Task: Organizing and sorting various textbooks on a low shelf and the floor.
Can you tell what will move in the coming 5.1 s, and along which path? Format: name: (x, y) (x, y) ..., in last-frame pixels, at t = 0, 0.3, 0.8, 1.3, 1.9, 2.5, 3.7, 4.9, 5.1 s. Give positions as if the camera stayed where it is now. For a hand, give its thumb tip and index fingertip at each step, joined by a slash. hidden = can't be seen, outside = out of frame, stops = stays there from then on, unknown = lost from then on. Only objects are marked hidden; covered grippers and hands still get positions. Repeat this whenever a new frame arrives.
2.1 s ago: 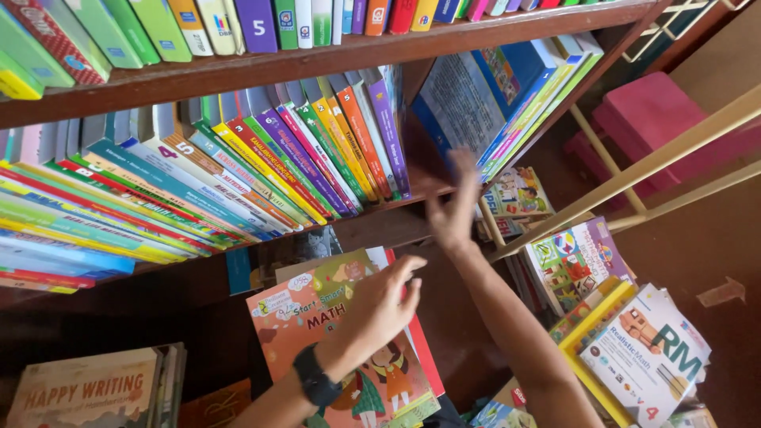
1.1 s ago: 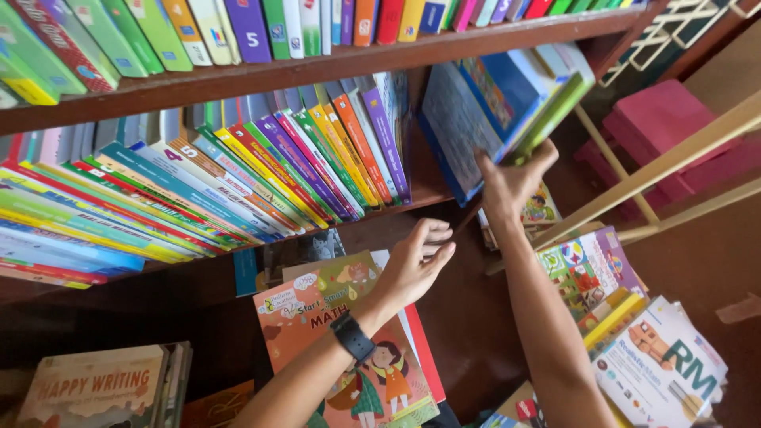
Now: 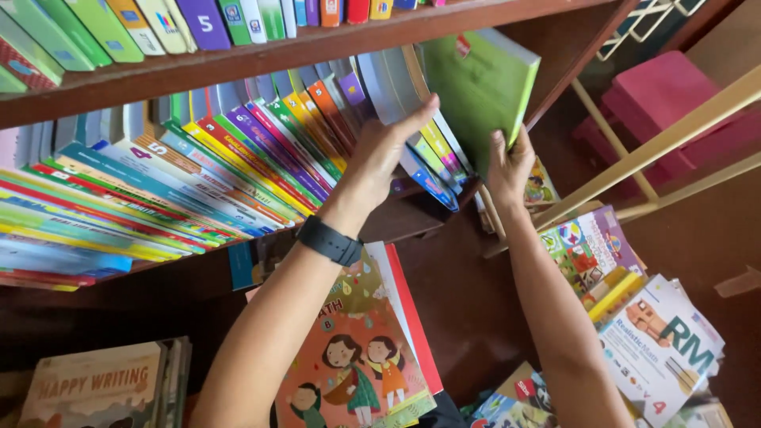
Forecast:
green Nexus English textbook: (478, 95) (453, 124) (450, 93) (556, 149) (544, 267) (343, 378) (338, 386) (335, 413) (330, 418)
yellow-green Soaring 21st Century Mathematics book: (435, 137) (427, 130) (426, 100) (473, 152) (470, 335) outside hidden (235, 357) (235, 357)
Gabay sa Pagpapakatao book: (430, 166) (422, 162) (411, 163) (407, 343) (317, 371) outside hidden hidden hidden
blue Kamalayan ng Lahing Pilipino book: (419, 172) (418, 178) (396, 168) (300, 369) (253, 294) (431, 378) stops
left hand: (432, 107)/(438, 129) (430, 129)/(404, 157) (432, 223)/(414, 191) (301, 348)/(329, 304) (247, 331)/(234, 304) (234, 320)/(244, 310) (274, 365)/(247, 348) (286, 408)/(248, 379) (282, 411)/(246, 382)
right hand: (480, 134)/(488, 125) (433, 160)/(467, 101) (428, 135)/(463, 98) (492, 178)/(538, 149) (512, 311)/(537, 269) outside/(325, 395) (395, 377)/(413, 355) (402, 406)/(416, 391) (403, 410)/(419, 363)

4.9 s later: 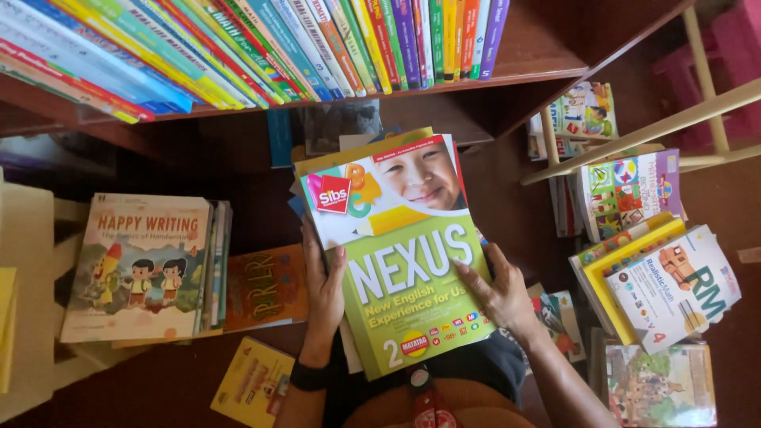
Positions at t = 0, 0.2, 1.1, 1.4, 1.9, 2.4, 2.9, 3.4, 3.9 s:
green Nexus English textbook: (398, 256) (395, 258) (391, 256) (392, 254) (400, 251) (401, 250) (510, 157) outside outside
left hand: (344, 247)/(307, 217) (341, 249)/(306, 219) (337, 249)/(304, 219) (338, 247)/(305, 217) (367, 267)/(322, 219) (349, 203)/(350, 194) (526, 122)/(530, 95) outside (553, 57)/(584, 23)
right hand: (456, 269)/(467, 262) (456, 272)/(477, 236) (401, 281)/(407, 235) (403, 279)/(408, 235) (410, 281)/(420, 232) (414, 279)/(421, 231) (423, 274)/(498, 202) (499, 52)/outside (491, 44)/outside

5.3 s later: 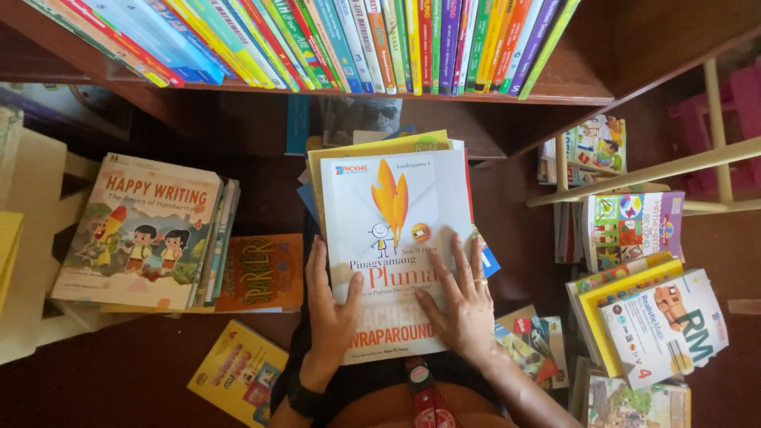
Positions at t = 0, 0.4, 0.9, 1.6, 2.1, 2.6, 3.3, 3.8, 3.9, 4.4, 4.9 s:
white Pinagyamang Pluma book: (398, 256) (398, 256) (398, 256) (404, 261) (437, 251) (700, 41) outside (576, 28) stops
left hand: (358, 277)/(322, 243) (358, 277)/(323, 242) (361, 286)/(327, 243) (352, 237)/(341, 209) (421, 204)/(425, 171) (656, 91)/(666, 39) (512, 156)/(536, 119) (335, 263)/(323, 240) (341, 276)/(320, 249) (368, 278)/(320, 244) (369, 278)/(325, 244)
right hand: (417, 291)/(430, 251) (417, 290)/(429, 250) (418, 291)/(429, 250) (418, 289)/(432, 249) (428, 296)/(455, 245) (517, 173)/(604, 121) (549, 68)/(592, 10) (450, 250)/(472, 194) (427, 288)/(444, 237) (401, 298)/(411, 254) (402, 297)/(413, 254)

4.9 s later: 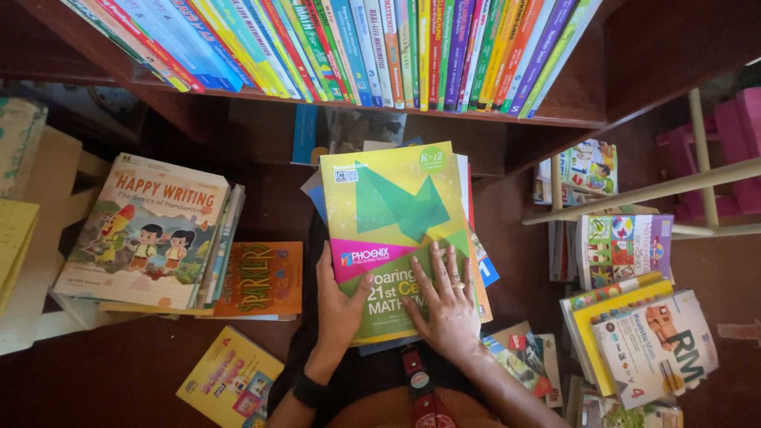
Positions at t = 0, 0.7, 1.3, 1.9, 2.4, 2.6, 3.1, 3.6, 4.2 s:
yellow-green Soaring 21st Century Mathematics book: (398, 243) (398, 243) (401, 241) (404, 246) (435, 243) (512, 227) (686, 9) (613, 15) (585, 56)
left hand: (371, 279)/(330, 244) (369, 276)/(332, 241) (350, 259)/(329, 234) (349, 244)/(333, 216) (408, 209)/(412, 194) (520, 197)/(536, 163) (653, 67)/(654, 14) (594, 126)/(626, 72) (324, 262)/(317, 242)
right hand: (403, 300)/(415, 257) (403, 298)/(416, 257) (403, 299)/(417, 256) (405, 300)/(420, 258) (415, 311)/(439, 250) (416, 313)/(495, 238) (549, 149)/(620, 82) (574, 86)/(604, 33) (454, 242)/(468, 198)

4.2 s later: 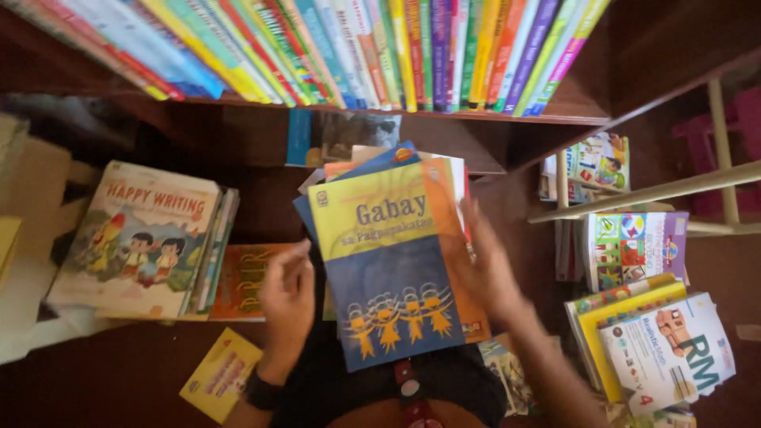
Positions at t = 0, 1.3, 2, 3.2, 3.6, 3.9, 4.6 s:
Gabay sa Pagpapakatao book: (398, 262) (381, 251) (390, 251) (524, 241) (710, 48) outside (589, 66)
blue Kamalayan ng Lahing Pilipino book: (369, 166) (369, 166) (369, 166) (369, 166) (369, 166) (369, 166) (396, 250)
left hand: (313, 267)/(305, 248) (346, 339)/(339, 268) (339, 272)/(314, 243) (553, 215)/(555, 202) (644, 92)/(641, 66) (645, 55)/(647, 13) (340, 226)/(334, 213)
right hand: (446, 245)/(459, 200) (417, 297)/(422, 265) (378, 318)/(387, 277) (435, 305)/(527, 241) (534, 175)/(602, 125) (569, 118)/(603, 65) (492, 211)/(516, 168)

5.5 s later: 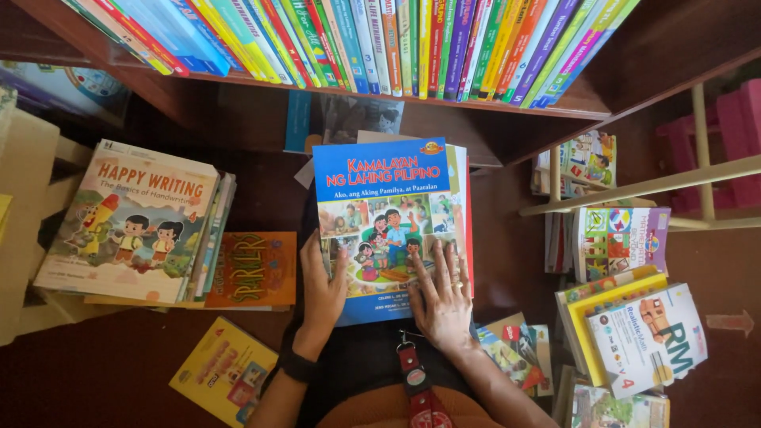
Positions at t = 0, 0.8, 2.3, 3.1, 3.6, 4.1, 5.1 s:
blue Kamalayan ng Lahing Pilipino book: (388, 232) (395, 235) (666, 93) (638, 45) (619, 51) stops
orange Start Smart Math book: hidden hidden (425, 225) (425, 225) (410, 228) (396, 236) (413, 245)
left hand: (346, 253)/(325, 229) (345, 233)/(336, 230) (655, 113)/(662, 67) (520, 151)/(544, 107) (342, 236)/(326, 214) (358, 254)/(333, 225) (365, 281)/(350, 245)
right hand: (408, 284)/(414, 251) (413, 283)/(416, 252) (502, 197)/(596, 144) (594, 110)/(627, 45) (467, 229)/(474, 217) (467, 228)/(475, 229) (494, 260)/(470, 241)

